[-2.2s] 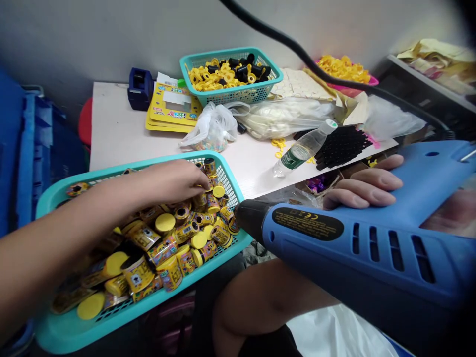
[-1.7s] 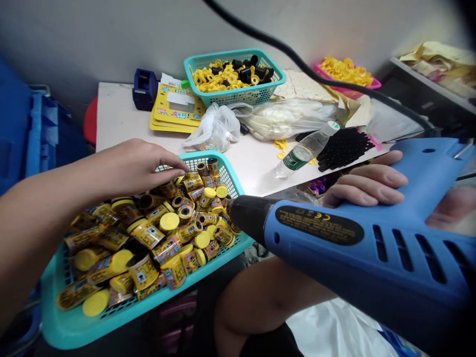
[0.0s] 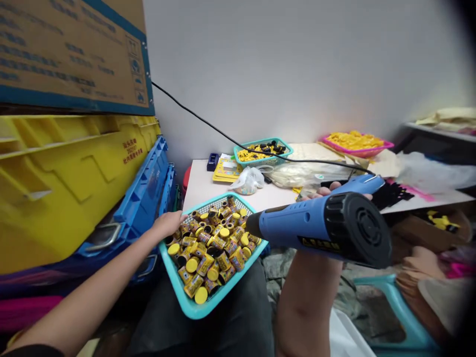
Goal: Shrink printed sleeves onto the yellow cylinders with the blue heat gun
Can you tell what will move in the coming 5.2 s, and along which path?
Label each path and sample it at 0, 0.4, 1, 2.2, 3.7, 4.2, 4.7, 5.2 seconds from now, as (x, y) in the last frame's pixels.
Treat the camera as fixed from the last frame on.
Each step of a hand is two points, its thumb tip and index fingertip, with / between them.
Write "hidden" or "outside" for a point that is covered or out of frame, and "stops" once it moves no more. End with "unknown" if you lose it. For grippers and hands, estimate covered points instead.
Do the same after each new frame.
blue heat gun: hidden (314, 233) (254, 243) (241, 235) (260, 233) (269, 246) (262, 246) (255, 245)
teal basket of sleeved yellow cylinders: (210, 248) (211, 280) (198, 289) stops
left hand: (187, 216)/(182, 221) (181, 275)/(186, 268) (188, 245)/(189, 234) (187, 279)/(197, 271) (172, 262)/(181, 263) (191, 237)/(193, 231) (194, 233)/(204, 232) (171, 236)/(180, 236)

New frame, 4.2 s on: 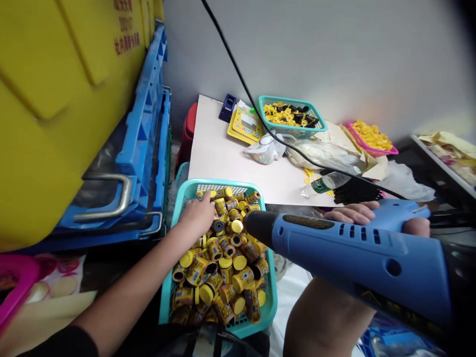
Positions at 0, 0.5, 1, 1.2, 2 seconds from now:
blue heat gun: (364, 256) (357, 254) (350, 252) (361, 258) (370, 260)
left hand: (212, 203)/(208, 195) (224, 203)/(229, 201) (196, 202)/(202, 202) (211, 202)/(216, 198) (220, 192)/(224, 184)

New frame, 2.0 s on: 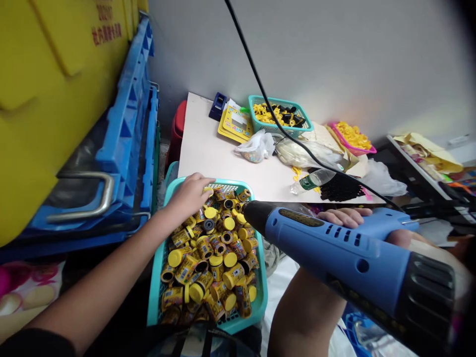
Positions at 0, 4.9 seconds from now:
blue heat gun: (350, 250) (343, 224)
left hand: (210, 191)/(215, 183) (216, 221)/(218, 208)
right hand: (411, 240)/(367, 216) (372, 209)/(366, 194)

